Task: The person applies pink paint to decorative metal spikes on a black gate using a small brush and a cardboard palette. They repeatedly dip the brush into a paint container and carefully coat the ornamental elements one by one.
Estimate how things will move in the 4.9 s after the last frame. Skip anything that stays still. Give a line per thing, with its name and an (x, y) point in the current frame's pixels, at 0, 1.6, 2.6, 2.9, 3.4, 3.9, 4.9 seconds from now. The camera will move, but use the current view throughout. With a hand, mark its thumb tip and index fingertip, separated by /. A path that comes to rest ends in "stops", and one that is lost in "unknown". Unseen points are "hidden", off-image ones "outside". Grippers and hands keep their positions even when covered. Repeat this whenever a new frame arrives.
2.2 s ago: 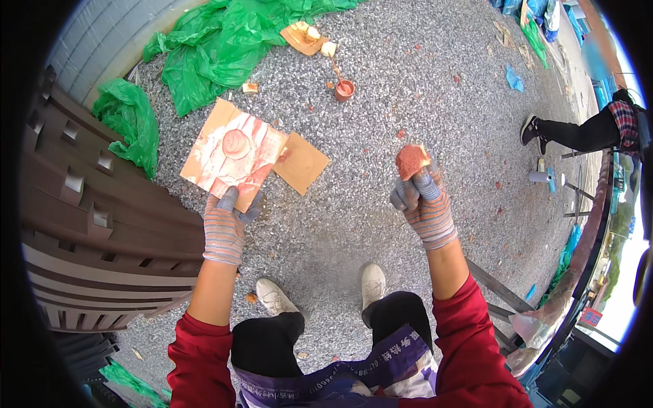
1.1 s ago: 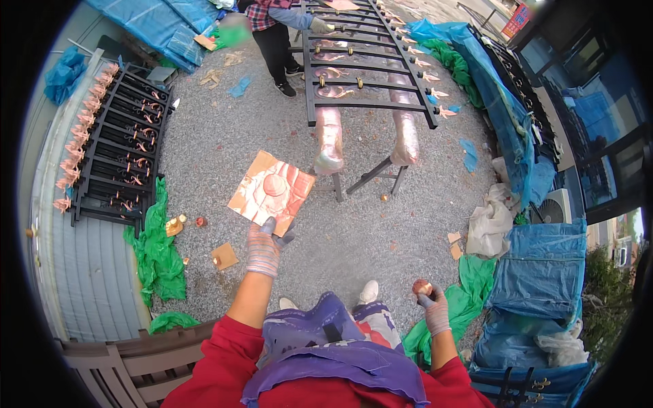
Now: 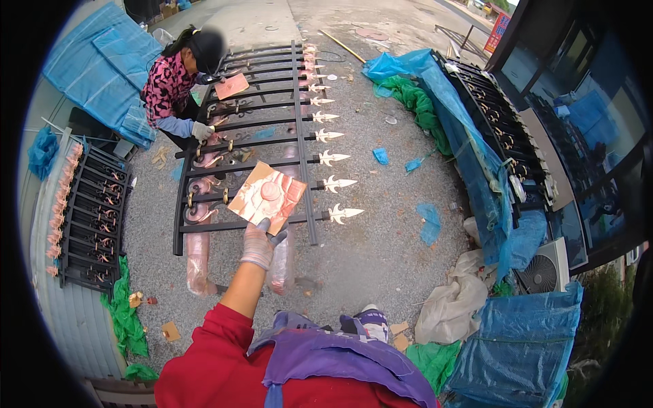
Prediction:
pink-painted cardboard palette: (267, 198) (310, 78) (296, 53) (297, 58) (297, 75) stops
small paint-soaked sponge: hidden (369, 41) (309, 37) (305, 40) (302, 62) (301, 61) (312, 56)
left hand: (267, 218)/(265, 208) (319, 82)/(313, 86) (307, 54)/(304, 57) (308, 58)/(307, 61) (311, 74)/(307, 77) stops
right hand: (404, 372)/(405, 375) (372, 42)/(368, 42) (313, 35)/(308, 38) (310, 37)/(304, 37) (306, 62)/(301, 60) (303, 62)/(297, 59) (315, 56)/(310, 54)

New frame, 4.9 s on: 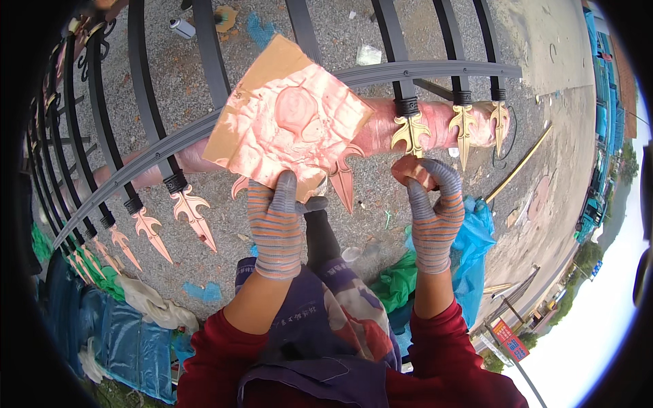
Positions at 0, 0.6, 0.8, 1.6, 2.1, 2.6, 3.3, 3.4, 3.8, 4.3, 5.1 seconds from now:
pink-painted cardboard palette: (288, 119) (261, 112) (271, 112) (286, 116) (294, 113) (306, 111) (313, 115) (310, 115) (341, 129) (349, 148) (318, 138)
small paint-soaked sponge: (411, 171) (424, 140) (381, 166) (421, 139) (413, 136) (429, 127) (451, 136) (428, 140) (430, 153) (381, 180) (427, 187)
left hand: (289, 182)/(284, 168) (268, 178)/(258, 164) (276, 175)/(263, 158) (297, 175)/(281, 154) (304, 169)/(291, 154) (302, 168)/(300, 156) (312, 177)/(300, 160) (306, 181)/(301, 167) (332, 191)/(319, 182) (337, 223)/(334, 206) (314, 200)/(306, 177)
right hand: (408, 183)/(422, 165) (415, 153)/(427, 139) (391, 168)/(398, 153) (411, 139)/(425, 131) (409, 136)/(423, 129) (430, 132)/(439, 124) (441, 143)/(449, 135) (435, 144)/(443, 135) (423, 169)/(446, 141) (388, 194)/(394, 175) (431, 188)/(435, 180)

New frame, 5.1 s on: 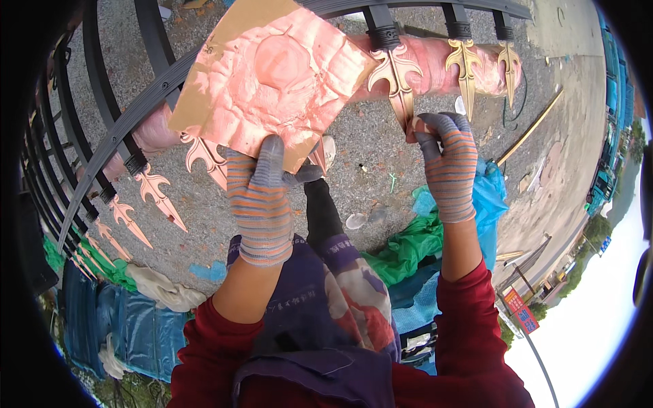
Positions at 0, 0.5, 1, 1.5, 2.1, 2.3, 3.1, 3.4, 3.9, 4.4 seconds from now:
pink-painted cardboard palette: (271, 80) (280, 84) (268, 89) (262, 85) (253, 81) (245, 79) (242, 78) (252, 80) (266, 84) (285, 71)
small paint-soaked sponge: (416, 130) (407, 93) (412, 145) (418, 85) (433, 75) (424, 77) (420, 87) (417, 95) (421, 117) (424, 139)
left hand: (270, 149)/(265, 126) (264, 149)/(275, 133) (253, 150)/(269, 134) (271, 146)/(266, 133) (263, 144)/(254, 129) (255, 145)/(247, 133) (254, 140)/(243, 129) (264, 144)/(252, 132) (277, 153)/(263, 135) (283, 144)/(279, 120)
right hand: (423, 130)/(426, 120) (409, 108)/(415, 94) (411, 145)/(420, 133) (423, 92)/(428, 76) (435, 82)/(441, 71) (440, 84)/(448, 71) (413, 104)/(416, 86) (416, 105)/(418, 91) (425, 121)/(423, 101) (424, 157)/(430, 141)

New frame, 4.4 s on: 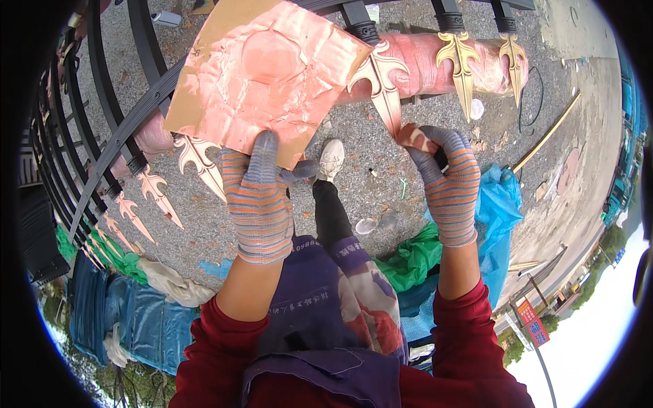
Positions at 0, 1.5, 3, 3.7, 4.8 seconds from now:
pink-painted cardboard palette: (264, 74) (320, 27) (330, 26) (332, 28) (326, 22)
small paint-soaked sponge: (414, 138) (461, 59) (461, 57) (475, 49) (472, 65)
left hand: (262, 144)/(262, 121) (322, 103)/(304, 91) (342, 97)/(318, 87) (350, 96)/(325, 85) (320, 70)/(317, 77)
right hand: (414, 157)/(420, 139) (460, 77)/(471, 60) (452, 65)/(467, 61) (477, 58)/(486, 50) (471, 77)/(474, 62)

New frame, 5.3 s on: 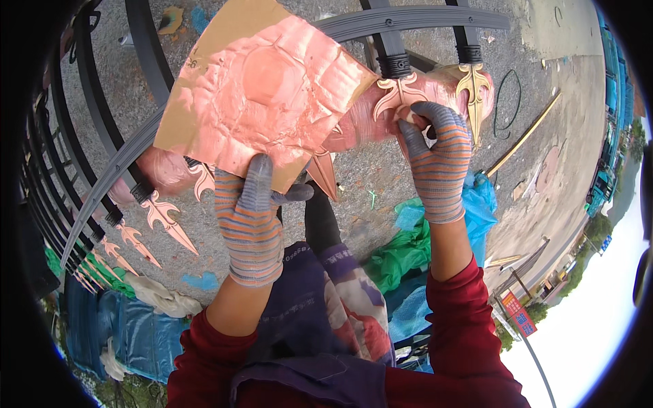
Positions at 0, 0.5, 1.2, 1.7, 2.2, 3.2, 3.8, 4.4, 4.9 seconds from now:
pink-painted cardboard palette: (261, 94) (270, 94) (282, 99) (286, 95) (281, 84) (273, 53) (316, 51) (414, 94) (369, 68)
small paint-soaked sponge: (410, 116) (419, 167) (425, 122) (414, 108) (425, 99) (383, 127) (425, 179) (463, 127) (484, 124)
left hand: (260, 163)/(259, 147) (274, 167)/(265, 145) (293, 167)/(273, 142) (301, 167)/(283, 142) (296, 165)/(274, 141) (290, 137)/(261, 117) (312, 127)/(301, 107) (389, 169)/(402, 147) (370, 142)/(355, 126)
right hand: (409, 133)/(418, 125) (421, 168)/(428, 160) (421, 128)/(431, 117) (422, 123)/(433, 113) (429, 114)/(440, 105) (384, 138)/(390, 122) (420, 194)/(434, 184) (459, 148)/(477, 126) (483, 138)/(493, 124)

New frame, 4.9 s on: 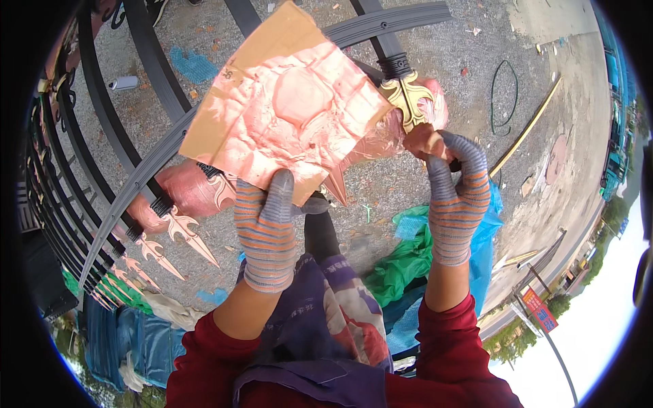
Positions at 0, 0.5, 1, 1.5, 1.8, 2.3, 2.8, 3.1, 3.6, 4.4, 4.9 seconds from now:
pink-painted cardboard palette: (286, 108) (261, 100) (261, 97) (254, 91) (252, 90) (257, 89) (267, 88) (272, 89) (273, 86) (272, 88) (282, 90)
small paint-soaked sponge: (425, 143) (414, 100) (407, 107) (412, 100) (410, 99) (430, 96) (434, 84) (451, 77) (453, 100) (434, 158) (434, 122)
left hand: (291, 183)/(281, 167) (257, 173)/(252, 151) (255, 168)/(245, 153) (257, 156)/(244, 139) (252, 155)/(243, 140) (259, 159)/(247, 144) (273, 161)/(253, 148) (275, 168)/(254, 149) (270, 150)/(260, 136) (268, 164)/(256, 141) (274, 164)/(262, 142)
right hand: (425, 158)/(436, 140) (413, 115)/(418, 99) (411, 116)/(414, 101) (406, 110)/(422, 110) (403, 109)/(422, 107) (420, 103)/(437, 102) (429, 92)/(442, 86) (443, 90)/(456, 83) (456, 110)/(468, 103) (431, 160)/(441, 157) (435, 142)/(447, 137)

